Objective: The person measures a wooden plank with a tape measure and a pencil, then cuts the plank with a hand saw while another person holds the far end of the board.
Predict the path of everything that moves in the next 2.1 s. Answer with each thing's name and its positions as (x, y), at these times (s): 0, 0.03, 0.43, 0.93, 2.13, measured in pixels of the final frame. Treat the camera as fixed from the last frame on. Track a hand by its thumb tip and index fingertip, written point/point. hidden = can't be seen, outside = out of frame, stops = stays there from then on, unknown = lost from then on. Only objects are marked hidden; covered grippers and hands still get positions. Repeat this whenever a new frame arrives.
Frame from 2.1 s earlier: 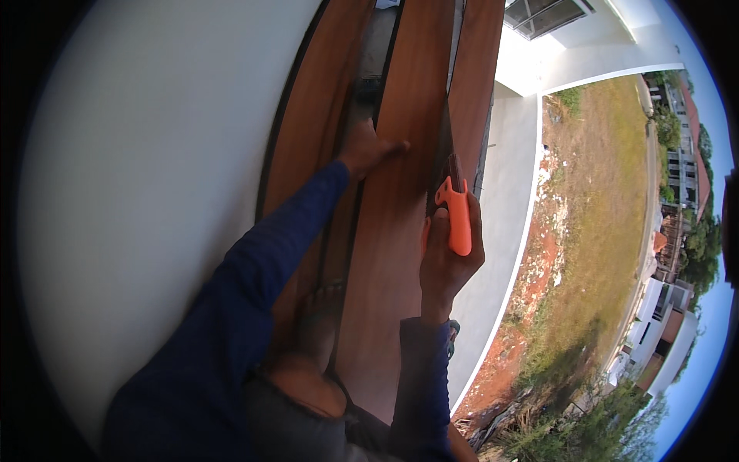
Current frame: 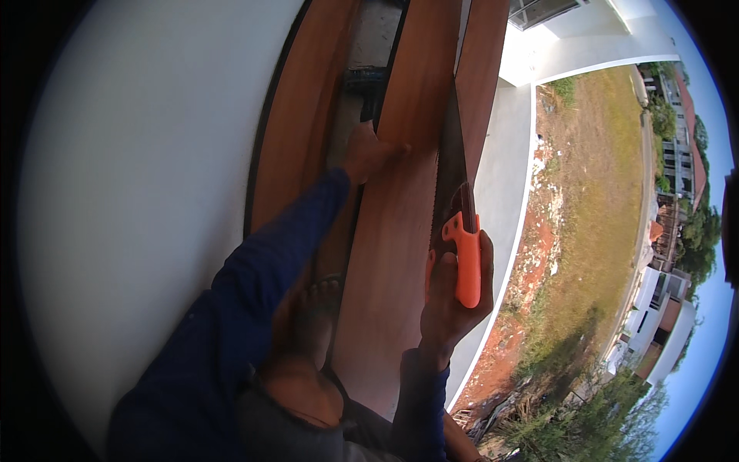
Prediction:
hand saw with orange handle: (457, 213) (456, 235) (450, 255) (464, 187) (451, 247)
left hand: (408, 149)/(393, 132) (408, 147)/(394, 130) (413, 143)/(396, 127) (408, 186)/(392, 161) (406, 170)/(394, 151)
right hand: (454, 256)/(475, 232) (451, 281)/(471, 259) (438, 311)/(465, 290) (457, 220)/(476, 192) (440, 297)/(467, 274)

